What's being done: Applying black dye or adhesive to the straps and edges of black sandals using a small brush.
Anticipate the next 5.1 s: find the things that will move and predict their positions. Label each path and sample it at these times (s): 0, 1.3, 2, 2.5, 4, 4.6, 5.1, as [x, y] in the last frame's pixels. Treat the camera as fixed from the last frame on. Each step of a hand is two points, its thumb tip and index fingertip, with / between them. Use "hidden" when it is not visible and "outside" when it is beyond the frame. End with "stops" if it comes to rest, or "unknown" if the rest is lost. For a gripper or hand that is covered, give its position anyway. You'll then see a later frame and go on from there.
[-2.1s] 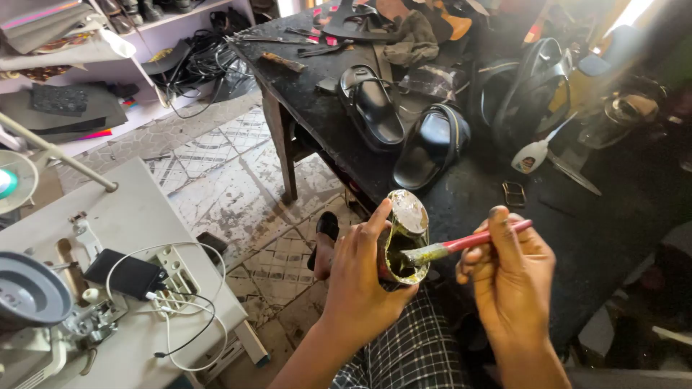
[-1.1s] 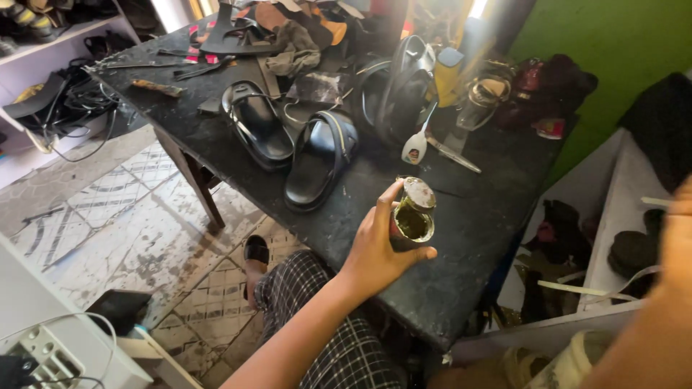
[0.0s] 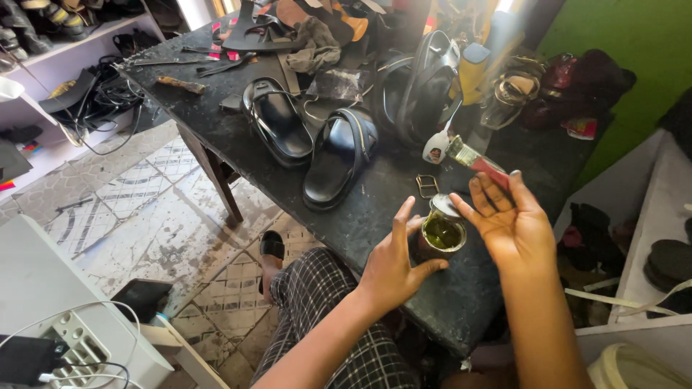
small red-handled brush: [483, 165] [514, 186] [496, 204] [496, 211] [508, 224] [517, 235] [536, 260]
black T-strap sandal with green lining: [277, 121] [277, 121] [277, 121] [277, 121] [277, 121] [280, 121] [232, 172]
left hand: [446, 267]/[407, 198] [297, 163]/[291, 154] [430, 228]/[432, 205] [438, 267]/[427, 222] [295, 182]/[300, 155] [257, 117]/[245, 125] [183, 185]/[191, 191]
right hand: [520, 174]/[498, 176] [553, 203]/[527, 197] [527, 230]/[505, 217] [532, 237]/[506, 223] [546, 234]/[521, 232] [558, 249]/[533, 250] [583, 280]/[551, 281]

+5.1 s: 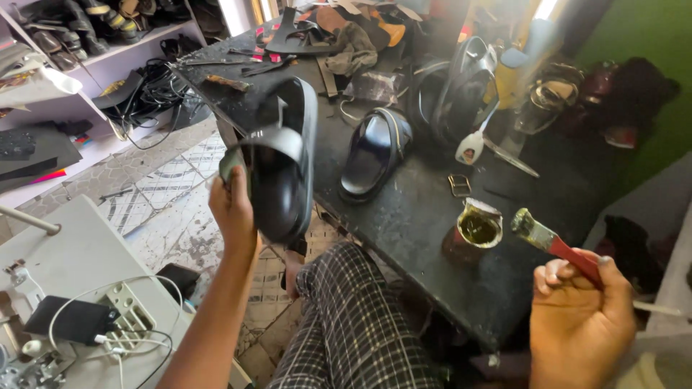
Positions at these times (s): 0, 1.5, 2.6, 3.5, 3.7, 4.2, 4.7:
small red-handled brush: [564, 251] [497, 289] [477, 290] [477, 295] [476, 296] [482, 300] [460, 286]
black T-strap sandal with green lining: [279, 160] [415, 273] [415, 273] [417, 279] [415, 279] [418, 274] [419, 268]
left hand: [237, 168]/[243, 175] [375, 271]/[379, 267] [392, 280]/[396, 271] [381, 278]/[388, 265] [384, 281]/[388, 266] [390, 282]/[394, 296] [390, 286]/[394, 297]
right hand: [611, 270]/[579, 270] [520, 289]/[506, 294] [505, 294]/[484, 294] [504, 298]/[483, 299] [501, 299]/[483, 300] [513, 303]/[494, 297] [464, 274]/[459, 275]

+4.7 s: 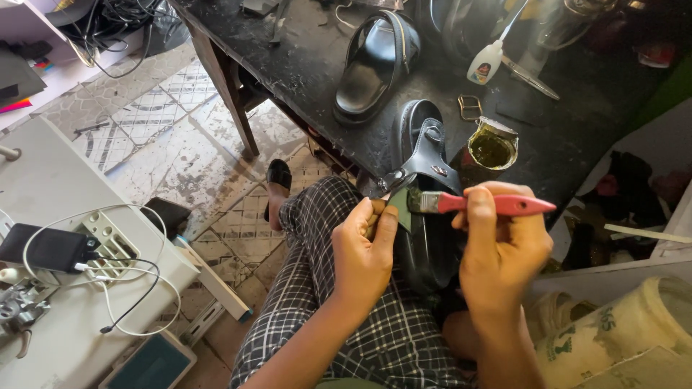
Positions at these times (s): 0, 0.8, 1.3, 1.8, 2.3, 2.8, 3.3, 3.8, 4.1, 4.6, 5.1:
small red-handled brush: [474, 204] [464, 193] [461, 187] [447, 176] [440, 174] [446, 184] [454, 214] [453, 219] [439, 237] [550, 208] [518, 196]
left hand: [393, 209]/[397, 221] [388, 208]/[393, 217] [387, 209]/[392, 221] [390, 210]/[395, 212] [390, 209]/[394, 207] [390, 209]/[393, 209] [386, 209]/[392, 218] [384, 206]/[391, 216] [387, 206]/[390, 213] [407, 206]/[404, 205] [416, 204]/[412, 203]
right hand: [479, 191]/[473, 192] [462, 181]/[457, 184] [462, 173]/[459, 176] [444, 162]/[441, 163] [430, 163]/[432, 169] [442, 172]/[443, 177] [448, 205]/[444, 203] [450, 201]/[451, 209] [431, 215]/[436, 224] [560, 197]/[552, 200] [495, 196]/[500, 197]

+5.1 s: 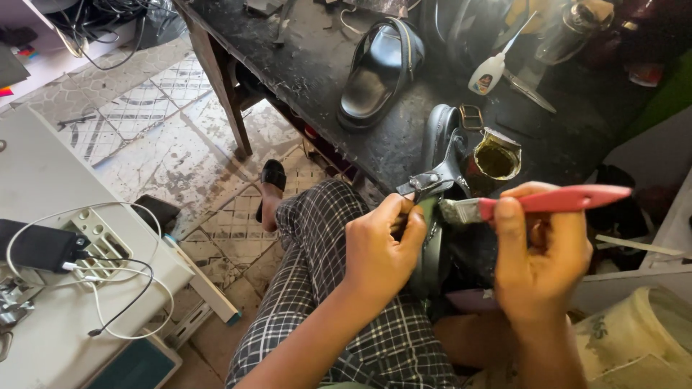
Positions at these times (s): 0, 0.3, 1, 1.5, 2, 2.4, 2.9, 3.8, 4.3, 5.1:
small red-handled brush: [524, 204] [509, 212] [493, 204] [518, 190] [490, 181] [485, 182] [495, 186] [521, 203] [491, 232] [496, 234]
left hand: [420, 209]/[416, 208] [415, 210]/[405, 212] [420, 193]/[397, 188] [429, 191]/[412, 194] [430, 194]/[413, 194] [436, 201]/[417, 198] [438, 198]/[425, 205] [435, 198]/[423, 208] stops
right hand: [502, 203]/[506, 205] [531, 200]/[514, 199] [511, 191]/[499, 189] [501, 187]/[503, 187] [467, 177]/[486, 177] [462, 177]/[478, 179] [471, 180]/[483, 181] [502, 192]/[511, 194] [469, 216]/[477, 221] [473, 217]/[480, 225]

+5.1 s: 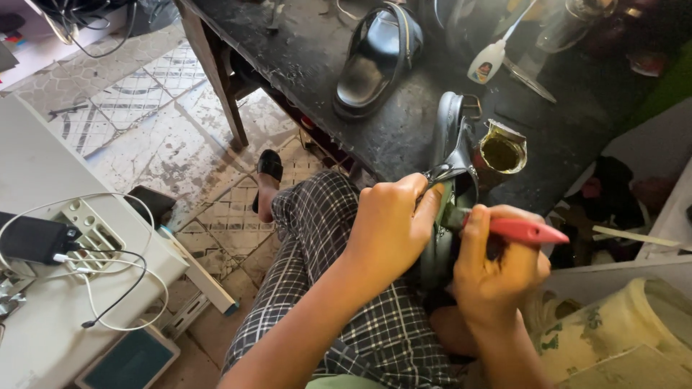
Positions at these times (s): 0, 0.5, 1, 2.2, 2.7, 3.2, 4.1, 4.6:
small red-handled brush: [500, 226] [566, 228] [511, 223] [493, 212] [525, 204] [508, 185] [617, 225] [644, 225]
black T-strap sandal with green lining: [450, 188] [446, 190] [446, 189] [446, 191] [445, 188] [446, 191] [439, 194] [435, 192]
left hand: [440, 186]/[423, 204] [433, 182]/[414, 202] [438, 187]/[422, 204] [435, 189]/[423, 204] [433, 187]/[421, 203] [434, 192]/[416, 209] [413, 183]/[398, 202] [406, 179]/[396, 202]
right hand: [476, 208]/[483, 216] [546, 210]/[552, 213] [489, 209]/[493, 214] [474, 202]/[482, 203] [502, 189]/[508, 192] [488, 173]/[494, 176] [651, 216]/[621, 219] [677, 236]/[649, 238]

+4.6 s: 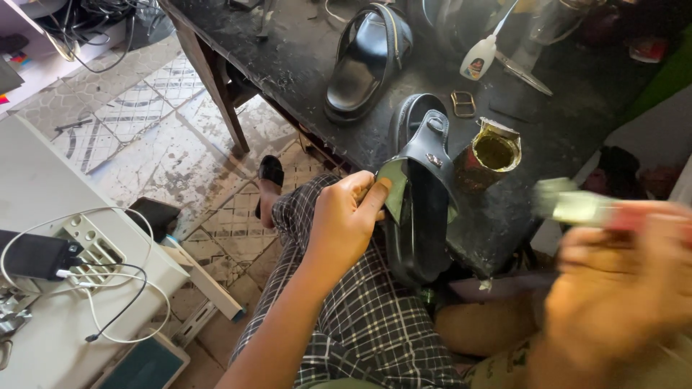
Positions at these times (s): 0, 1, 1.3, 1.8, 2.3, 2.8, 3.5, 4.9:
small red-handled brush: [627, 216] [515, 223] [448, 198] [446, 181] [441, 186] [526, 216] [525, 204] [478, 171]
black T-strap sandal with green lining: [418, 191] [413, 190] [412, 186] [411, 190] [409, 189] [407, 192] [406, 193] [389, 207]
left hand: [388, 180]/[381, 203] [372, 183]/[384, 196] [379, 185]/[383, 205] [381, 186]/[382, 203] [378, 181]/[386, 202] [364, 181]/[375, 199] [358, 180]/[369, 190] [292, 196]/[326, 195]
right hand: [661, 227]/[633, 229] [524, 217]/[502, 210] [434, 190]/[431, 186] [433, 174]/[428, 173] [426, 179]/[424, 180] [539, 208]/[518, 213] [511, 202]/[510, 180] [442, 157]/[445, 154]

